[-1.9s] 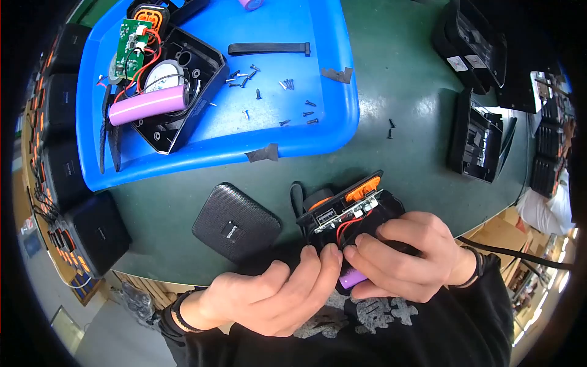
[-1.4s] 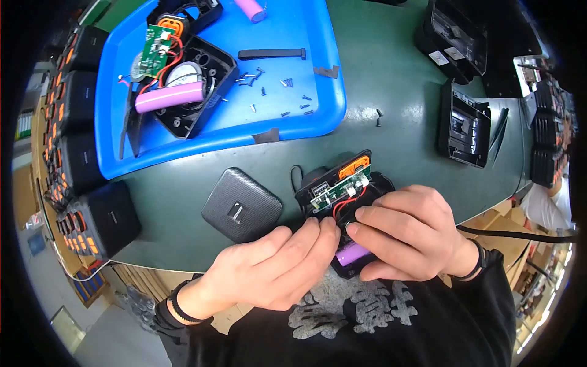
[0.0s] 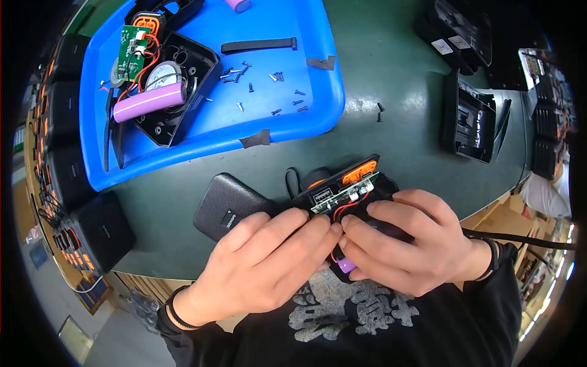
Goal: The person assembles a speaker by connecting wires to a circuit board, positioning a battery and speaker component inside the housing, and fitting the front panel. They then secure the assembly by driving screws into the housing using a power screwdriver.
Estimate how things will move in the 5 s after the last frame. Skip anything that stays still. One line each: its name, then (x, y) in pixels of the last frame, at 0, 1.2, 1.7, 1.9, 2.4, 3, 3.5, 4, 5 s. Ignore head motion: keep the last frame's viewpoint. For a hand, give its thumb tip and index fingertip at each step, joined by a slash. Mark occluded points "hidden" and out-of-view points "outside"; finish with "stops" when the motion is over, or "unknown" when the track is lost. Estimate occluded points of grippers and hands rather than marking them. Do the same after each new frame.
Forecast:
small piece of black tape: (256, 139) (253, 138) (263, 136) (274, 140) (343, 257) (332, 238) (328, 227) hidden hidden
black speaker housing with driver and purple battery: (356, 235) (366, 248) (365, 246) (366, 248) (372, 251) (361, 243) (361, 240) (364, 239) (367, 239)
left hand: (315, 260)/(328, 228) (240, 165)/(228, 136) (240, 158)/(234, 161) (246, 163)/(241, 167) (335, 270)/(337, 265) (316, 251)/(310, 249) (311, 243)/(318, 239) (325, 250)/(331, 239) (325, 249)/(332, 236)
right hand: (359, 260)/(362, 241) (374, 303)/(376, 270) (372, 294)/(375, 265) (373, 293)/(376, 262) (374, 274)/(392, 236) (362, 268)/(374, 235) (369, 275)/(377, 239) (370, 276)/(375, 239) (373, 275)/(382, 237)

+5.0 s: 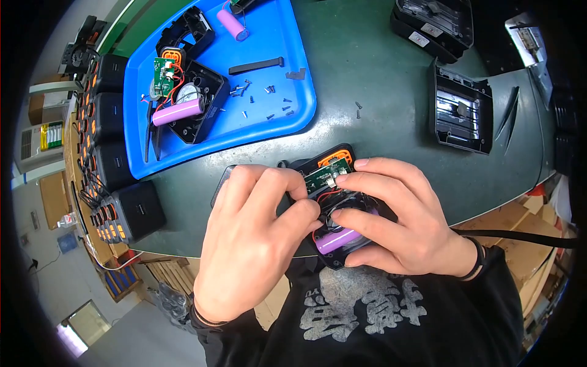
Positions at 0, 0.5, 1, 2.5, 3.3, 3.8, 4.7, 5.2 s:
black speaker housing with driver and purple battery: (339, 222) (337, 222) (331, 224) (328, 222) (329, 224) (329, 222) (327, 224) (334, 230)
left hand: (304, 228)/(303, 213) (294, 233)/(289, 217) (302, 258)/(301, 248) (298, 256)/(293, 257) (295, 256)/(294, 255) (293, 256)/(285, 257) (293, 231)/(280, 224) (296, 234)/(294, 230)
right hand: (348, 260)/(350, 220) (345, 252)/(354, 221) (335, 256)/(357, 217) (333, 245)/(328, 208) (322, 245)/(321, 206) (335, 226)/(322, 208) (336, 220)/(329, 207) (346, 224)/(340, 215)

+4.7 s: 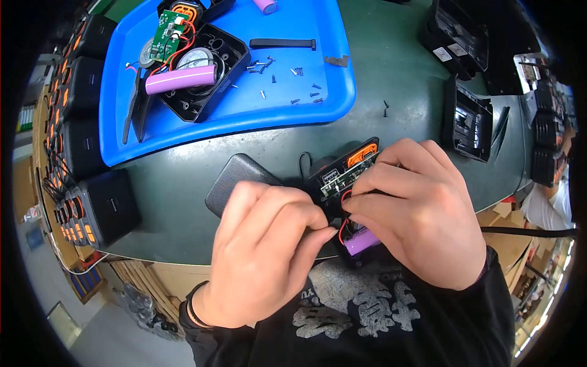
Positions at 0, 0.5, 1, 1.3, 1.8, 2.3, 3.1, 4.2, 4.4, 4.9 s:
black speaker housing with driver and purple battery: (360, 223) (364, 229) (365, 230) (367, 230) (369, 229) (366, 232) (367, 233) (364, 231) stops
left hand: (319, 232)/(314, 225) (321, 235)/(327, 230) (327, 239)/(329, 238) (338, 236)/(339, 238) (335, 230)/(333, 236) (334, 229)/(331, 230) (336, 227)/(329, 228) (330, 236)/(334, 233) (328, 236)/(334, 232) (326, 251)/(330, 227)
right hand: (367, 218)/(364, 205) (375, 223)/(372, 213) (377, 223)/(371, 212) (378, 226)/(372, 215) (380, 227)/(376, 214) (379, 228)/(375, 219) (385, 234)/(374, 219) (378, 253)/(366, 218) (378, 254)/(363, 223) (372, 251)/(360, 221)

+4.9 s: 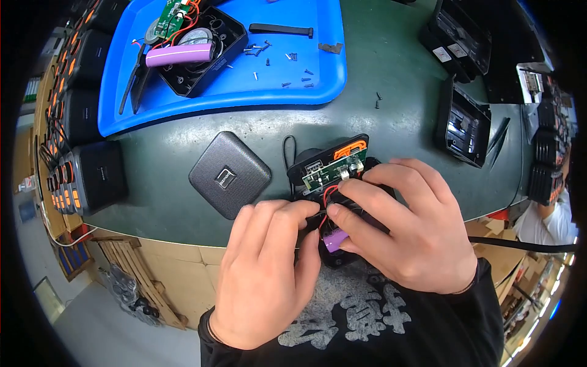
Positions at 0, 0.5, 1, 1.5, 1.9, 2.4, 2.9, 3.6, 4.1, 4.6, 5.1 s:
black speaker housing with driver and purple battery: (341, 221) (342, 221) (344, 222) (342, 221) (345, 222) (344, 220) (343, 221) (353, 217) stops
left hand: (304, 239)/(309, 213) (300, 245)/(314, 216) (308, 234)/(315, 195) (300, 223)/(301, 204) (307, 223)/(300, 208) (306, 222)/(296, 211) (307, 228)/(292, 215) (305, 238)/(302, 214) (303, 240)/(307, 216) (296, 234)/(304, 214) (299, 233)/(304, 215)

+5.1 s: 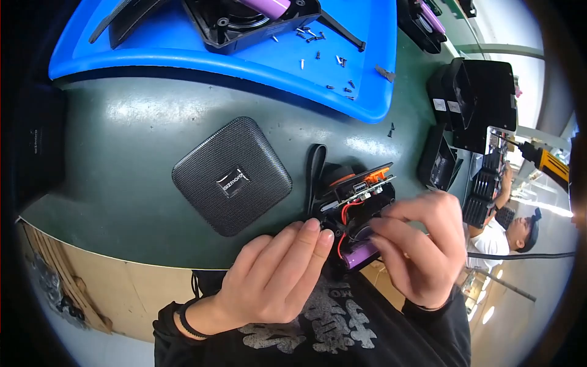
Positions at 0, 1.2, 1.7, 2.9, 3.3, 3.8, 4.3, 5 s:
black control panel with orange buttons and circuit board: (356, 188) (356, 188) (356, 188) (355, 185) (352, 189) (351, 202) (341, 199) (349, 212)
black speaker housing with driver and purple battery: (357, 233) (353, 236) (353, 235) (368, 238) stops
left hand: (307, 249)/(321, 231) (299, 250)/(318, 233) (305, 250)/(319, 233) (320, 204)/(339, 180) (321, 198)/(334, 187) (317, 212)/(332, 206) (310, 211)/(318, 204) (308, 220)/(329, 217)

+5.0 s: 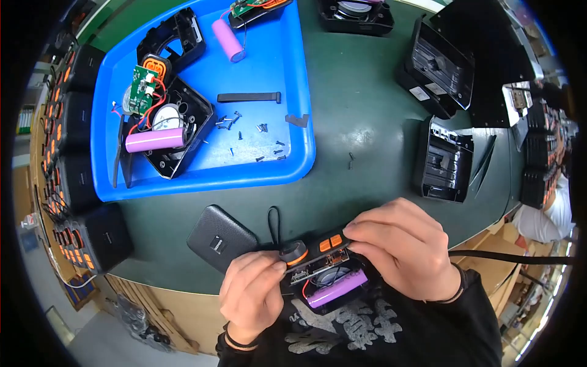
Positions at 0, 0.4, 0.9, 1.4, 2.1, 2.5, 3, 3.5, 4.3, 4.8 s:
black control panel with orange buttons and circuit board: (316, 252) (322, 256) (321, 259) (330, 273) (333, 274) (330, 272) (328, 271) (344, 269) (343, 263) (328, 256)
left hand: (272, 264)/(273, 265) (279, 273)/(284, 268) (276, 279)/(282, 277) (291, 295)/(286, 289) (293, 294)/(296, 291) (291, 295)/(294, 290) (291, 292)/(295, 288) (303, 298)/(300, 293) (300, 297)/(299, 287) (304, 308)/(292, 278)

